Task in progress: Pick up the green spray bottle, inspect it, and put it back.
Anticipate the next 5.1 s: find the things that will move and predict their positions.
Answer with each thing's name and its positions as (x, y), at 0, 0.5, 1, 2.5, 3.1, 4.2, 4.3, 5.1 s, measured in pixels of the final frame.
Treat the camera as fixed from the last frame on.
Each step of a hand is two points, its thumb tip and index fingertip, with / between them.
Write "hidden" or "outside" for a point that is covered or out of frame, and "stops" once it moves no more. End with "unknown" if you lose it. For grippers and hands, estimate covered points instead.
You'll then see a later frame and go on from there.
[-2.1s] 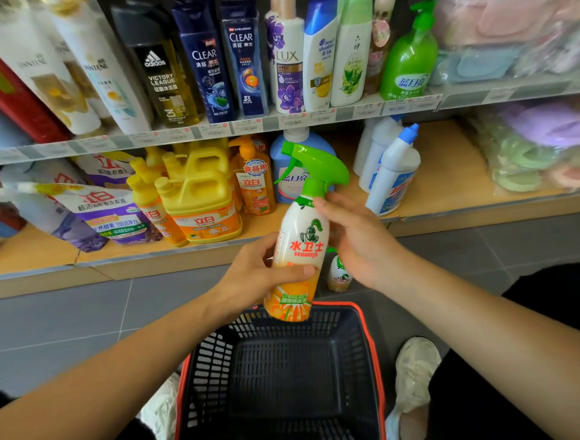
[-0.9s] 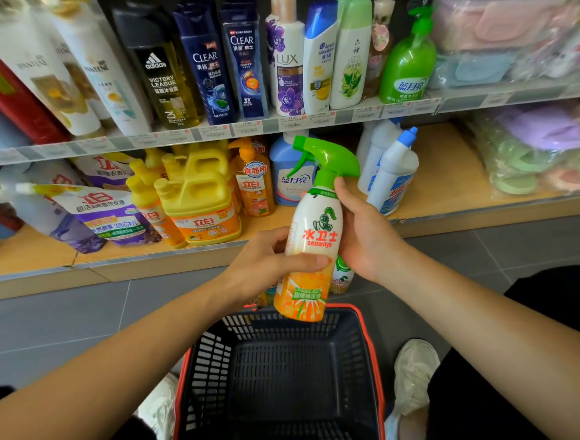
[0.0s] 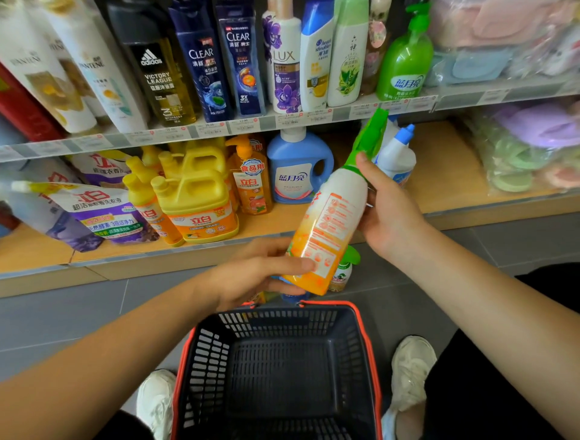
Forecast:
white spray bottle with green trigger: (333, 213) (322, 207) (308, 230) (304, 237) (289, 219) (301, 230) (281, 237) (314, 253)
left hand: (314, 268)/(319, 255) (299, 248)/(298, 235) (301, 255)/(290, 202) (273, 215)/(269, 179) (297, 239)/(276, 204) (264, 249)/(268, 247) (254, 227)/(260, 223) (251, 223)/(258, 211)
right hand: (350, 156)/(353, 164) (355, 180)/(347, 189) (301, 263)/(288, 193) (290, 241)/(295, 205) (319, 188)/(308, 189) (325, 189)/(327, 178) (317, 199)/(314, 184) (309, 231)/(306, 212)

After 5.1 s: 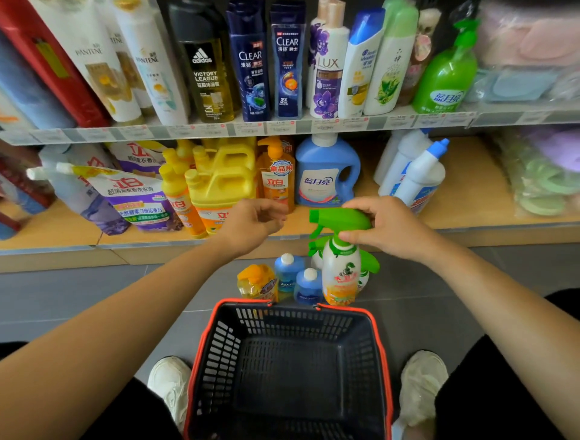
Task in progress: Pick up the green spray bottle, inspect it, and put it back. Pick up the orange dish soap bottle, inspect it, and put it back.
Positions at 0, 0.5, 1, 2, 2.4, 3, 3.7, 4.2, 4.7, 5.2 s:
white spray bottle with green trigger: (341, 259) (341, 274) (340, 291) (349, 293) stops
orange dish soap pump bottle: (276, 177) (276, 177) (276, 177) (287, 184) (286, 191) (315, 203) (317, 240) (306, 263) (303, 262) (307, 259)
left hand: (280, 223)/(288, 212) (277, 202)/(274, 170) (270, 201)/(279, 170) (271, 167)/(273, 179) (280, 164)/(283, 175) (266, 159)/(273, 164) (285, 230)/(289, 201) (273, 184)/(280, 150) (247, 174)/(256, 153) (242, 173)/(254, 148)
right hand: (339, 237)/(337, 217) (339, 265)/(337, 250) (336, 284)/(333, 267) (281, 178)/(283, 168) (291, 201)/(300, 167) (308, 234)/(317, 175) (315, 271)/(310, 199) (313, 262)/(290, 223) (303, 256)/(294, 213) (307, 244)/(294, 217)

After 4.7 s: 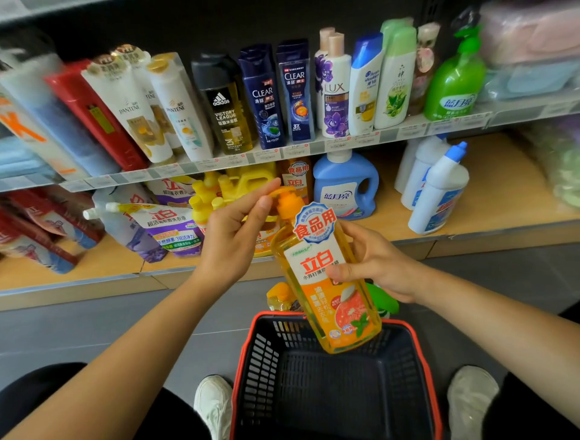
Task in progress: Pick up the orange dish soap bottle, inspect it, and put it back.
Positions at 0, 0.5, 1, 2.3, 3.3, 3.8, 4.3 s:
orange dish soap pump bottle: (324, 277) (327, 274) (339, 243) (342, 258) (337, 252) (349, 246) (344, 241)
left hand: (266, 199)/(273, 179) (262, 198)/(270, 175) (338, 275)/(326, 246) (345, 276)/(331, 220) (316, 230)/(316, 214) (321, 237)/(334, 210) (311, 240)/(297, 196)
right hand: (324, 271)/(313, 230) (327, 259)/(313, 233) (338, 225)/(342, 206) (345, 289)/(330, 234) (336, 274)/(334, 222) (341, 262)/(343, 219) (344, 243)/(347, 214)

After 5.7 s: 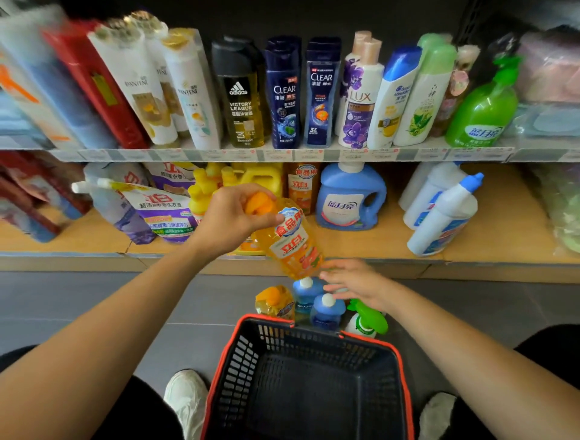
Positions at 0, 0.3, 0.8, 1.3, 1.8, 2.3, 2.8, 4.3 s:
orange dish soap pump bottle: (288, 238) (243, 252) (266, 271) (263, 275) stops
orange dish soap pump bottle: (303, 184) (303, 184) (303, 184) (298, 185) (293, 193) (299, 217) (331, 316) (399, 344)
blue laundry detergent jug: (349, 197) (349, 197) (349, 197) (357, 193) (356, 193) (361, 192) stops
left hand: (284, 215)/(276, 201) (258, 232)/(257, 219) (266, 261)/(264, 251) (263, 277)/(260, 257) (259, 229)/(252, 196) (265, 222)/(254, 190) (321, 249)/(325, 243) (347, 304)/(349, 267)
right hand: (319, 275)/(317, 269) (310, 236)/(313, 224) (309, 216)/(320, 190) (294, 199)/(314, 183) (285, 196)/(309, 172) (300, 226)/(308, 189) (329, 301)/(326, 233) (348, 328)/(343, 259)

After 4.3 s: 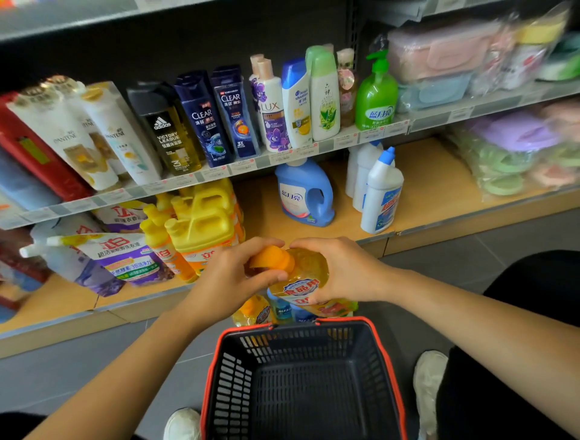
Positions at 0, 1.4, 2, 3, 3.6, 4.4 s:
orange dish soap pump bottle: (304, 279) (309, 273) (311, 287) (307, 272) (290, 294) (298, 271)
left hand: (287, 276)/(285, 246) (256, 227)/(260, 208) (271, 235)/(279, 213) (265, 232)/(276, 218) (276, 230)/(274, 208) (267, 246)/(273, 236)
right hand: (302, 302)/(284, 243) (299, 257)/(293, 218) (289, 271)/(282, 238) (294, 246)/(293, 222) (283, 268)/(283, 242) (290, 236)/(296, 222)

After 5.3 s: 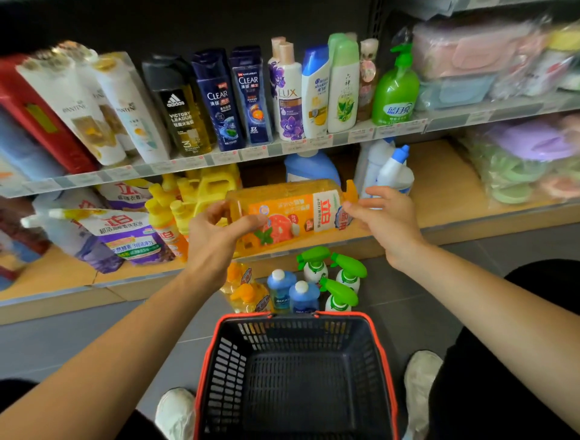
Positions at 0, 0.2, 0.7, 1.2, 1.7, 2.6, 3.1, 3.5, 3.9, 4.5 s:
orange dish soap pump bottle: (292, 216) (293, 227) (305, 248) (302, 241) (302, 244) (327, 213) (308, 203) (276, 206) (275, 215) (267, 202)
left hand: (266, 219)/(250, 217) (284, 225)/(257, 198) (305, 243)/(306, 203) (289, 226)/(280, 206) (272, 216)/(279, 208) (310, 271)/(311, 262) (267, 211)/(266, 218) (269, 194)/(258, 183) (273, 200)/(267, 180) (240, 217)/(228, 192)
right hand: (345, 202)/(360, 192) (309, 233)/(316, 191) (298, 266)/(300, 223) (295, 263)/(301, 215) (295, 267)/(298, 218) (328, 202)/(348, 169) (340, 201)/(340, 195) (292, 227)/(295, 214) (278, 219)/(282, 192) (263, 207)/(278, 179)

